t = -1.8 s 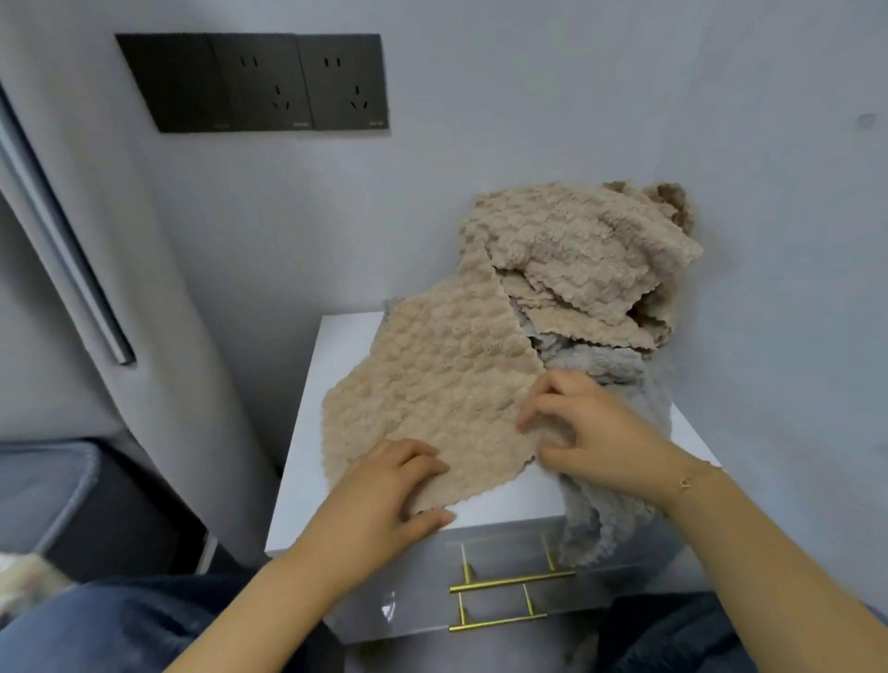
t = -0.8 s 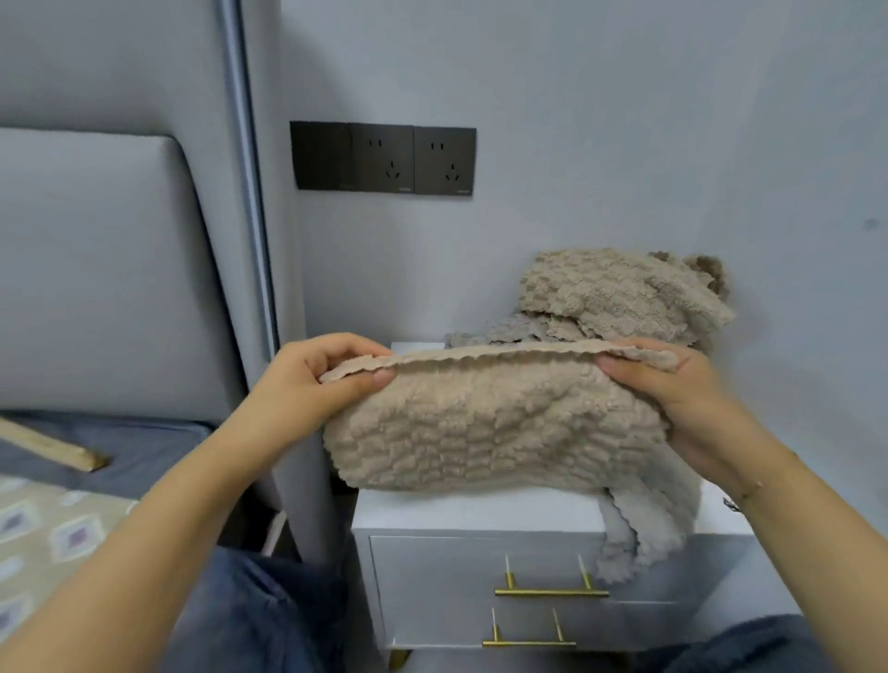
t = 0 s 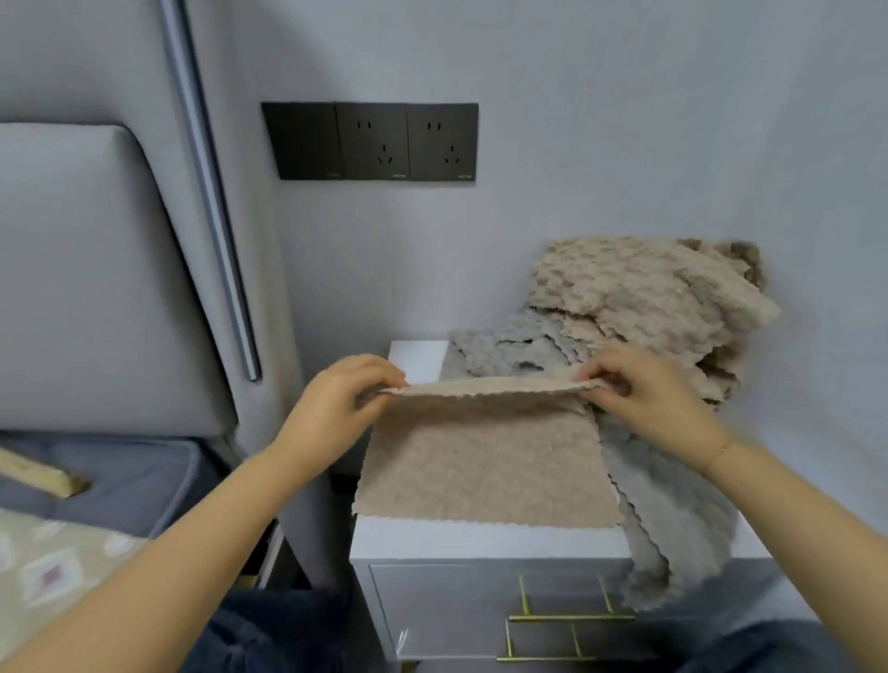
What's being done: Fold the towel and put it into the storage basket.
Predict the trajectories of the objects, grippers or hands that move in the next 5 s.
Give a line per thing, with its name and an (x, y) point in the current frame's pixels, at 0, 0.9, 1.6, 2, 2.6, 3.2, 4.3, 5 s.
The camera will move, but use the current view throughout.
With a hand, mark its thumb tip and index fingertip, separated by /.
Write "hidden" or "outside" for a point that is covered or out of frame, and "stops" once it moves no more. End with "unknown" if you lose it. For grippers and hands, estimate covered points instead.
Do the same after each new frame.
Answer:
beige textured towel: (486, 447) (481, 466) (469, 467) (470, 469) (473, 478) (445, 464) (436, 466) (434, 451)
left hand: (391, 397)/(404, 391) (390, 511)/(406, 501) (368, 481)/(359, 505) (374, 472)/(368, 483) (393, 417)/(384, 403) (427, 362)/(434, 350) (409, 546)/(424, 528) (413, 492)/(403, 478)
right hand: (580, 391)/(575, 387) (596, 519)/(571, 516) (505, 488)/(486, 450) (516, 473)/(500, 441) (533, 446)/(522, 435) (499, 488)/(503, 465) (483, 549)/(470, 523) (479, 489)/(473, 459)

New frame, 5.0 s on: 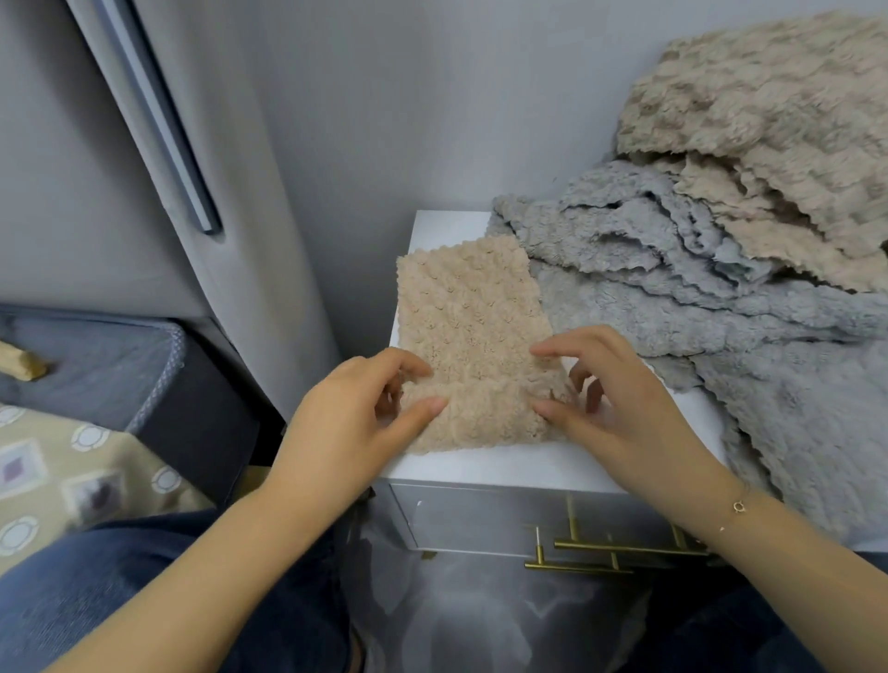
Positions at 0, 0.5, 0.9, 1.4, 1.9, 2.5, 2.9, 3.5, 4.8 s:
beige textured towel: (475, 347) (476, 346) (477, 383) (471, 363) (465, 363) (466, 362) (464, 395) (458, 374) (461, 396)
left hand: (445, 399)/(432, 379) (465, 473)/(461, 387) (453, 483)/(460, 445) (453, 428)/(435, 398) (430, 399)/(390, 440) (461, 449)/(448, 380) (452, 457)/(433, 448) (417, 396)/(377, 441) (425, 401)/(403, 422)
right hand: (535, 399)/(529, 360) (540, 447)/(532, 382) (559, 459)/(551, 434) (539, 383)/(563, 410) (524, 367)/(555, 365) (513, 430)/(504, 366) (526, 439)/(521, 405) (500, 360)/(535, 378) (510, 383)/(509, 366)

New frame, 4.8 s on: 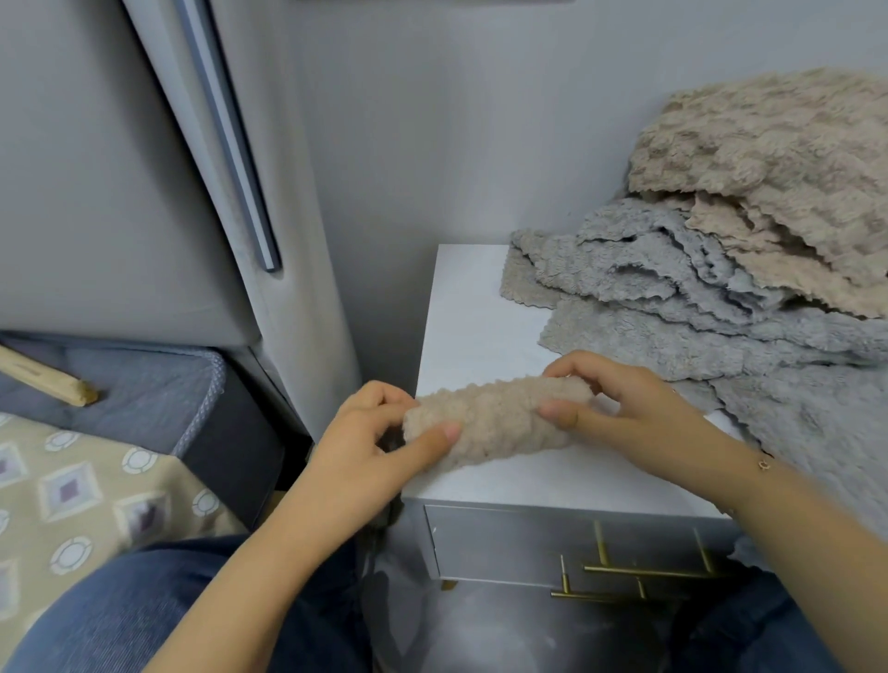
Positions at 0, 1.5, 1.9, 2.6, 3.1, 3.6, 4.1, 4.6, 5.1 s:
beige textured towel: (495, 419) (679, 345) outside hidden outside outside outside outside outside
left hand: (464, 423)/(438, 444) (647, 396)/(641, 367) outside unknown
right hand: (543, 406)/(538, 390) (703, 314)/(696, 285) outside unknown

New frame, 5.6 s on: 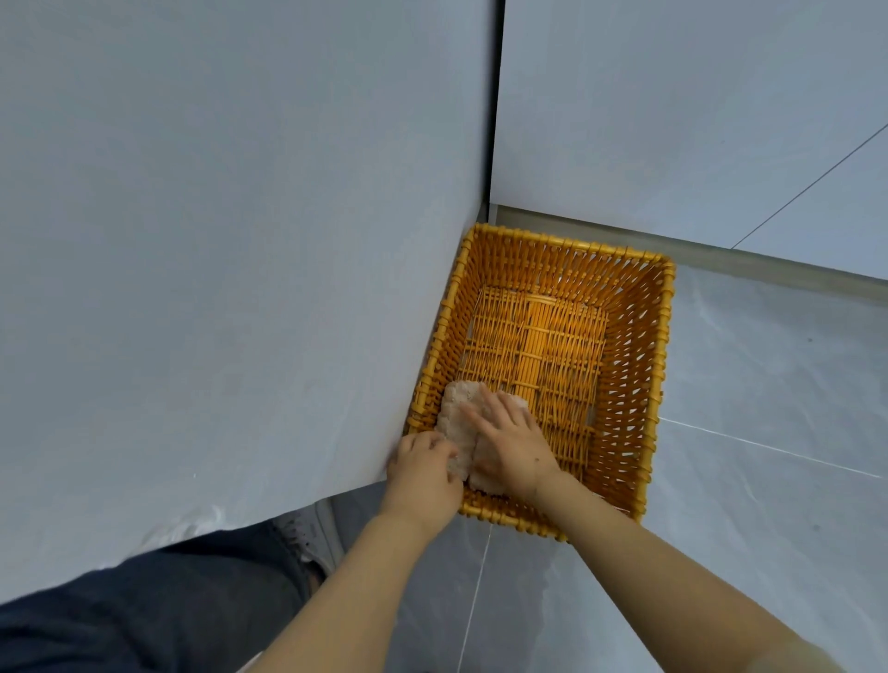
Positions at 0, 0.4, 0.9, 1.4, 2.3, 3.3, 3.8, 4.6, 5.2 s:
left hand: (452, 463)/(458, 435) (449, 465)/(456, 439) (468, 461)/(480, 435) unknown
right hand: (477, 457)/(464, 399) (476, 461)/(460, 409) (531, 427)/(524, 402) (450, 653)/(355, 607) unknown

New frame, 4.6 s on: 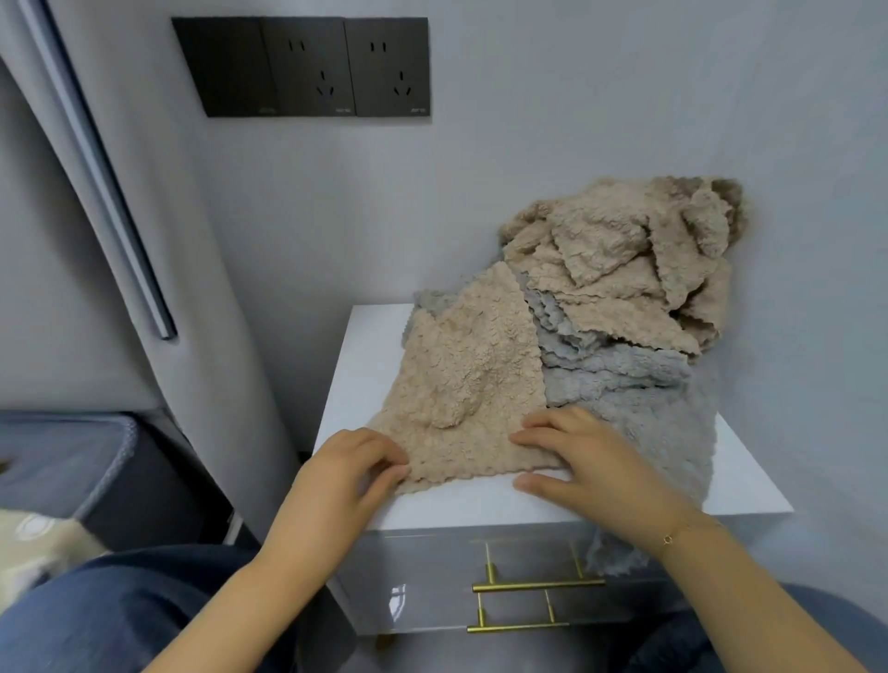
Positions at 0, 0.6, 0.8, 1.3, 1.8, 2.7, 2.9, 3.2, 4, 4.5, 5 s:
beige textured towel: (469, 389) (476, 359) (473, 331) (471, 378) (463, 259) (465, 456) (467, 472) (462, 487) (453, 483) (437, 429) (416, 437)
left hand: (411, 466)/(411, 469) (383, 413)/(387, 376) (339, 356)/(348, 348) (264, 214)/(273, 224) (254, 166)/(265, 175) (346, 405)/(343, 407) (352, 406)/(348, 406) (353, 407)/(345, 394) (340, 395)/(342, 384) (309, 332)/(319, 336) (400, 306)/(384, 304)
right hand: (512, 472)/(501, 422) (573, 314)/(562, 301) (600, 198)/(581, 184) (619, 121)/(601, 120) (606, 112)/(592, 118) (542, 413)/(565, 440) (531, 415)/(551, 437) (531, 415)/(544, 404) (532, 408)/(539, 410) (561, 378)/(560, 352) (512, 443)/(510, 431)

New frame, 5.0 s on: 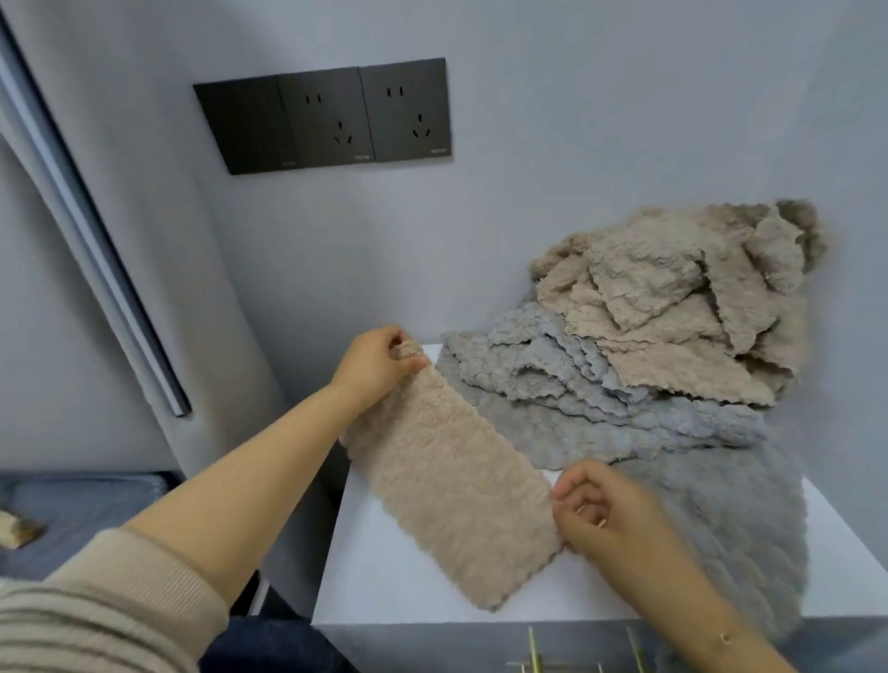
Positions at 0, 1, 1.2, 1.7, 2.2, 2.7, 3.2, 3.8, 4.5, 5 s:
beige textured towel: (451, 479) (456, 466) (449, 469) (435, 486) (424, 499) (410, 501) (404, 491) (409, 488) (416, 525) (411, 504)
left hand: (428, 354)/(411, 352) (464, 504)/(452, 482) (509, 598)/(480, 537) (394, 607)/(424, 585) (409, 645)/(429, 576) (392, 614)/(404, 596) (387, 567)/(356, 588) (382, 582)/(394, 542) (382, 627)/(379, 613) (374, 563)/(356, 603)
right hand: (556, 515)/(553, 505) (543, 515)/(537, 504) (541, 510)/(537, 501) (527, 529)/(526, 518) (483, 652)/(464, 558) (484, 594)/(461, 568) (461, 540)/(469, 529) (473, 567)/(462, 521) (476, 599)/(488, 589) (467, 550)/(519, 569)

